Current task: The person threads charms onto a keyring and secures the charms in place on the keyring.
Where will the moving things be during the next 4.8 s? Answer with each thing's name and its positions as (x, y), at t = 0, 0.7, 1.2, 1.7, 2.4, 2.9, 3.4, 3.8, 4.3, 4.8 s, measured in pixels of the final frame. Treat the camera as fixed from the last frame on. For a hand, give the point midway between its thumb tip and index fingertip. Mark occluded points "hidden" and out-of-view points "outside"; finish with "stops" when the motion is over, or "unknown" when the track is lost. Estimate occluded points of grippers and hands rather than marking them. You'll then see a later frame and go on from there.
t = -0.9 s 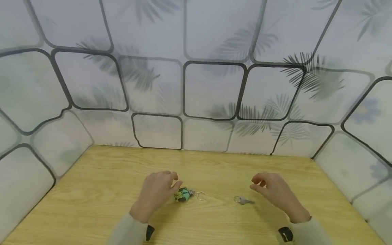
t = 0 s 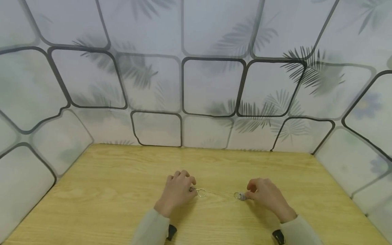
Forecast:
green charm keychain with gold ring: (193, 191) (194, 189) (200, 191) (203, 190) (203, 191) (206, 192) (206, 192) (203, 187) (203, 191) (192, 196)
left hand: (195, 188) (196, 190) (200, 194) (203, 194) (203, 193) (204, 194) (205, 192) (204, 188) stops

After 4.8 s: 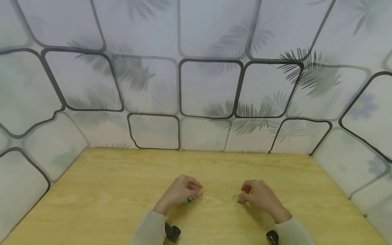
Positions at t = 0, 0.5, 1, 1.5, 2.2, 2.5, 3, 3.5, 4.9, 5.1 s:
silver key with small ring: (240, 200) (241, 199) (240, 199) (240, 200) (246, 202) (247, 201) (241, 198) (247, 208) (245, 208) (237, 201)

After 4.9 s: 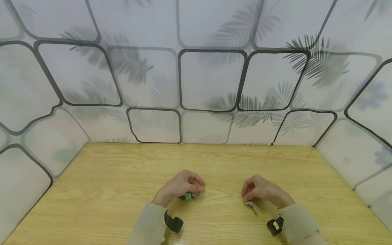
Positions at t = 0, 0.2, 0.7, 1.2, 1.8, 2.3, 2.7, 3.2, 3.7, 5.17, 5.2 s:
silver key with small ring: (251, 205) (243, 199) (247, 206) (248, 209) (249, 208) (252, 210) (248, 206) (243, 202) (239, 198) stops
right hand: (242, 198) (240, 192) (244, 200) (241, 203) (243, 203) (243, 203) (241, 199) (239, 196) (234, 189) (227, 190) (226, 190)

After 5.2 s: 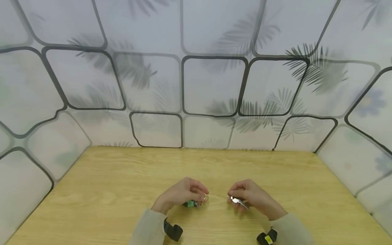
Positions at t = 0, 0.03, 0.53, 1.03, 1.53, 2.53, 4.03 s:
green charm keychain with gold ring: (193, 203) (193, 204) (194, 205) (196, 206) (197, 206) (197, 205) (201, 206)
silver key with small ring: (237, 201) (237, 201) (229, 200) (225, 200) (222, 200) (217, 200) (223, 196)
right hand: (227, 193) (227, 193) (220, 193) (215, 194) (214, 193) (214, 197) (217, 191)

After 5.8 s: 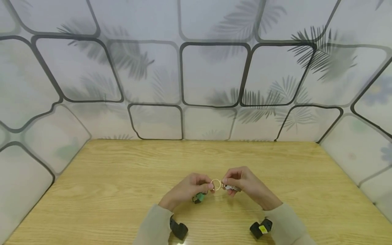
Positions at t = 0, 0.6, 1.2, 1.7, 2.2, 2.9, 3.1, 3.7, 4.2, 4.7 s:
green charm keychain with gold ring: (201, 197) (197, 202) (202, 205) (202, 194) (200, 201) (202, 202) (201, 201) (201, 201) (201, 199) (199, 195)
silver key with small ring: (230, 188) (228, 195) (231, 188) (230, 186) (230, 196) (228, 197) (226, 196) (228, 193) (224, 194) (225, 191)
left hand: (214, 188) (211, 197) (216, 196) (212, 184) (213, 195) (219, 193) (219, 189) (217, 189) (214, 186) (210, 183)
right hand: (222, 182) (218, 191) (222, 183) (223, 179) (222, 190) (221, 193) (222, 193) (223, 188) (217, 191) (221, 187)

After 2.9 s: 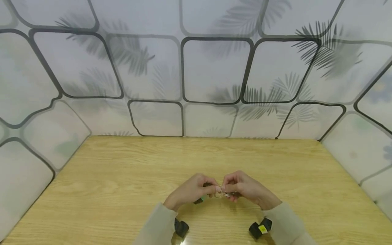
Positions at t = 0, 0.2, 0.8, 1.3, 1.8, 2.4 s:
left hand: (219, 190) (219, 187) (217, 187) (215, 184) (210, 181) (214, 188)

